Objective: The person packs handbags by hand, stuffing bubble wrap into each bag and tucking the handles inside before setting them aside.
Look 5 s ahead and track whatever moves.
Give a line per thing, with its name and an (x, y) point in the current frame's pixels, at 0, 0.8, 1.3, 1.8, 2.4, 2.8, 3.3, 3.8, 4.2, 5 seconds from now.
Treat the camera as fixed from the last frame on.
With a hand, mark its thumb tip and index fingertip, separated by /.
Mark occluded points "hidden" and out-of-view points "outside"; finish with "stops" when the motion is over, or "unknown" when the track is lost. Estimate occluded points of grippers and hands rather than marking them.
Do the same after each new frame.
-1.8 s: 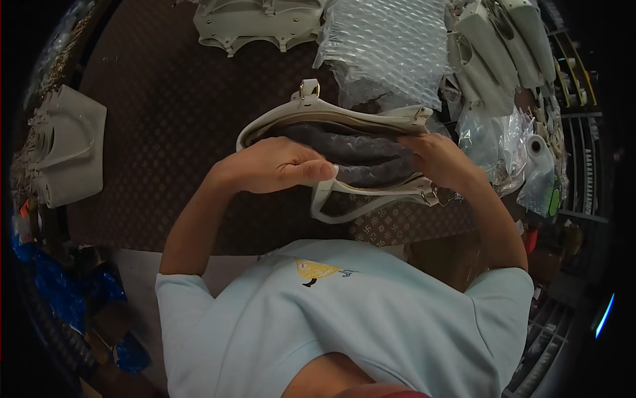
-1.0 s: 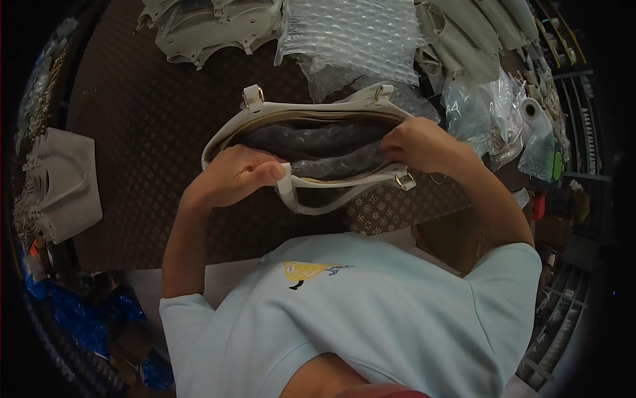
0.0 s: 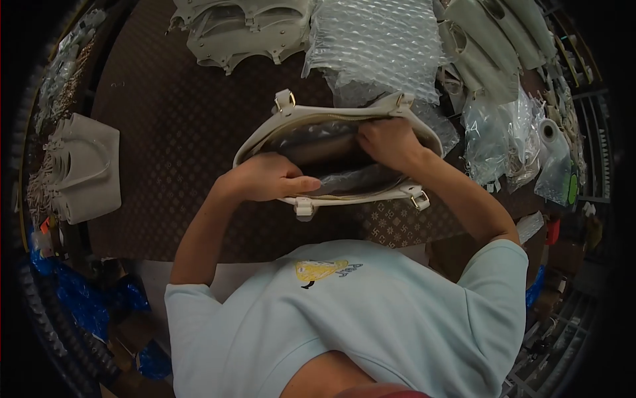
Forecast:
cream handbag: (338, 156) (330, 159) (325, 161) (334, 163) (338, 161) (336, 157) (329, 157) (342, 156) (339, 151) (338, 159)
left hand: (318, 179)/(288, 191) (323, 161)/(306, 168) (317, 167)/(310, 172) (315, 201)/(308, 194) (302, 178)/(296, 180) (309, 218)/(323, 169) (295, 194)/(309, 183) (318, 170)/(311, 149) (318, 161)/(312, 145) (320, 180)/(301, 181)
right hand: (365, 146)/(368, 143) (414, 275)/(386, 262) outside (358, 165)/(358, 164) (338, 190)/(339, 185) (329, 176)/(328, 171) (379, 165)/(366, 157) (366, 176)/(365, 160) (386, 87)/(387, 56) (348, 93)/(351, 112)

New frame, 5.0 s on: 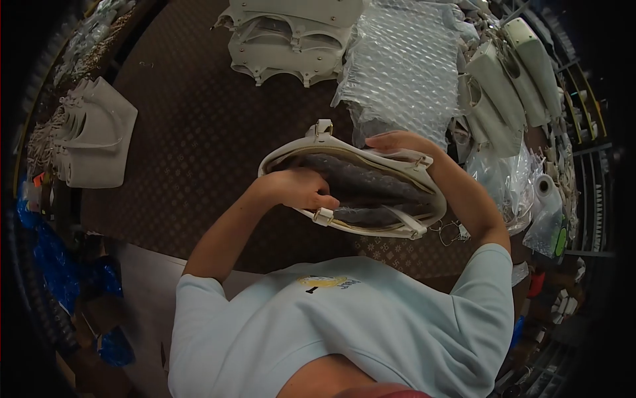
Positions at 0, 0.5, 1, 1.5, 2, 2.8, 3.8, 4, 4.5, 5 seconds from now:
cream handbag: (353, 187) (375, 196) (349, 176) (351, 176) (351, 182) (349, 180) (352, 170) (355, 178) (352, 169) (234, 79)
left hand: (336, 202)/(316, 201) (341, 164)/(325, 137) (323, 159)/(317, 158) (336, 191)/(327, 160) (320, 184)/(318, 180) (324, 188)/(303, 201) (310, 167)/(307, 161) (301, 191)/(294, 160) (287, 196)/(275, 189) (85, 101)/(69, 81)
right hand: (372, 129)/(371, 146) (539, 122)/(480, 58) (376, 172)/(375, 164) (367, 170)/(363, 166) (356, 179)/(359, 179) (313, 198)/(307, 188) (375, 213)/(357, 165) (389, 219)/(380, 162) (412, 183)/(440, 134) (376, 119)/(387, 77)

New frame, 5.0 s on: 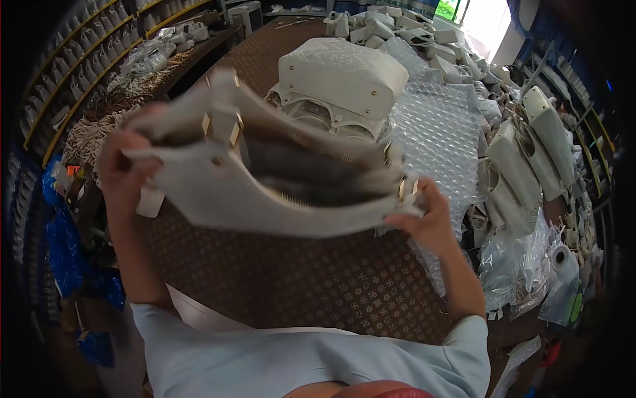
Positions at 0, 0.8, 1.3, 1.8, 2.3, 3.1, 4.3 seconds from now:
cream handbag: (278, 169) (344, 46) (349, 47) (349, 47) (349, 47) (349, 47) hidden
cream handbag: (149, 199) (149, 199) (137, 166) (142, 185) (326, 301) (383, 280) (349, 307)
bubble wrap sheet: (435, 144) (435, 144) (435, 144) (435, 144) (435, 144) (429, 150) (425, 177)
left hand: (157, 158)/(143, 133) (205, 205)/(200, 191) (118, 179)/(108, 171) (152, 208)/(157, 201) (268, 304)/(277, 305) (275, 274)/(286, 260) (295, 156)/(307, 136)
right hand: (389, 218)/(404, 180) (396, 73)/(401, 57) (419, 140)/(441, 114) (398, 221)/(401, 203) (396, 280)/(396, 271) (408, 210)/(412, 188) (493, 181)/(512, 153)

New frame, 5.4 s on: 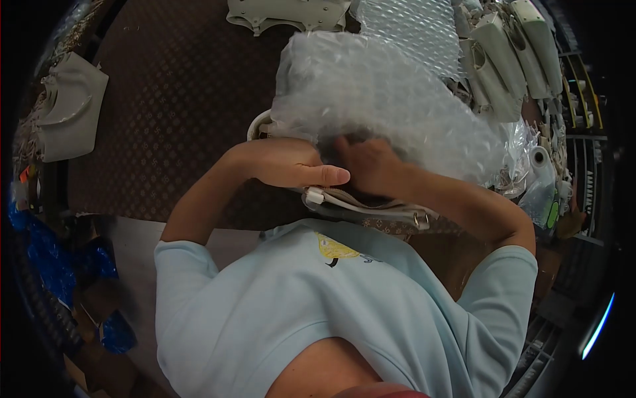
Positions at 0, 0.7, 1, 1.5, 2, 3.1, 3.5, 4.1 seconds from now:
cream handbag: (343, 189) (336, 174) (336, 174) (359, 164) (366, 177) (366, 184) stops
bubble wrap sheet: (383, 109) (365, 115) (338, 143) (328, 158) (341, 176) hidden hidden hidden
bubble wrap sheet: (412, 30) (412, 30) (412, 30) (412, 30) (412, 30) (416, 20) (426, 48) (422, 64)
left hand: (339, 182)/(300, 194) (306, 122)/(305, 81) (302, 128)/(316, 89) (291, 122)/(318, 104) (294, 136)/(318, 116) (269, 105)/(269, 91) (291, 33)/(286, 56) (423, 26)/(433, 17)
right hand: (356, 162)/(349, 143) (383, 129)/(386, 71) (371, 179)/(359, 144) (342, 175)/(337, 162) (359, 185)/(351, 171) (397, 59)/(402, 41) (427, 105)/(422, 97) (475, 83)/(478, 74)

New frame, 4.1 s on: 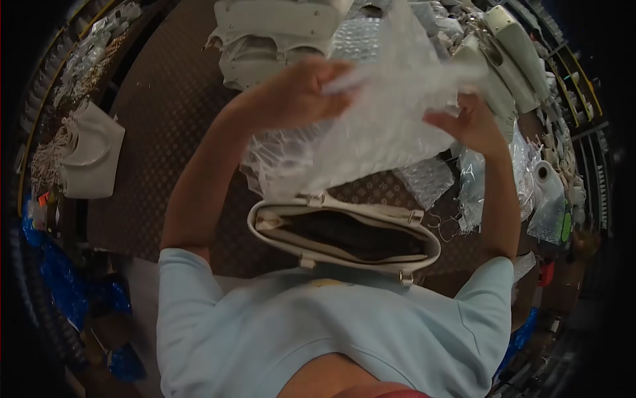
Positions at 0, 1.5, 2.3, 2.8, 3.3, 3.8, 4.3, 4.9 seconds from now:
cream handbag: (344, 237) (337, 259) (346, 247) (354, 250) (355, 246) (354, 250) (349, 252) (346, 252)
bubble wrap sheet: (368, 119) (367, 202) (346, 241) (344, 241) (344, 240) (344, 239) (297, 240) (323, 241)
left hand: (349, 87)/(361, 73) (343, 272)/(332, 270) (303, 219)/(321, 203) (309, 221)/(303, 226) (309, 219)/(302, 222) (312, 232)/(314, 226) (302, 214)/(308, 211) (301, 211)/(309, 211)
right hand: (426, 123)/(431, 113) (356, 252)/(354, 247) (297, 256)/(289, 255) (351, 270)/(342, 264) unknown

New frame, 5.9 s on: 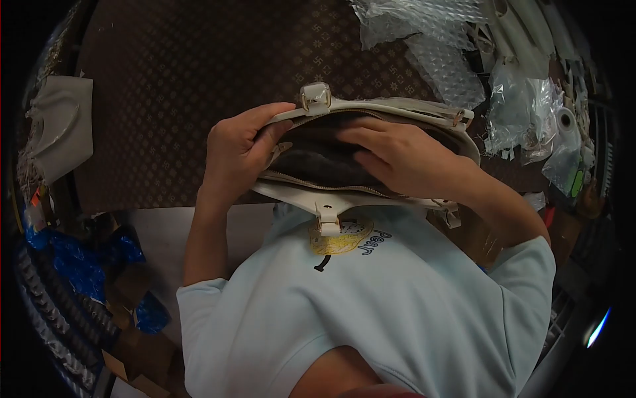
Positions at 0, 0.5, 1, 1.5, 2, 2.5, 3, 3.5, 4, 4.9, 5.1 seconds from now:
cream handbag: (363, 157) (364, 157) (366, 150) (353, 120) (353, 101) (380, 119) (348, 117) (338, 119) (347, 108) (370, 86) (392, 80)
bubble wrap sheet: (323, 164) (338, 166) (351, 167) (342, 136) (339, 121) (388, 133) (376, 137) (369, 139) (365, 141) (383, 115) (408, 109)
left hand: (283, 122)/(290, 106) (287, 123)/(295, 106) (271, 120)/(278, 105) (252, 87)/(251, 71) (256, 80)/(253, 65) (380, 252)/(420, 69) (316, 125)/(315, 135) (317, 156)/(305, 148) (298, 99)/(299, 99) (316, 125)/(319, 69) (288, 79)/(288, 15)
right hand: (363, 165)/(345, 153) (327, 145)/(314, 137) (389, 151)/(392, 148) (441, 141)/(434, 134) (385, 199)/(374, 189) unknown

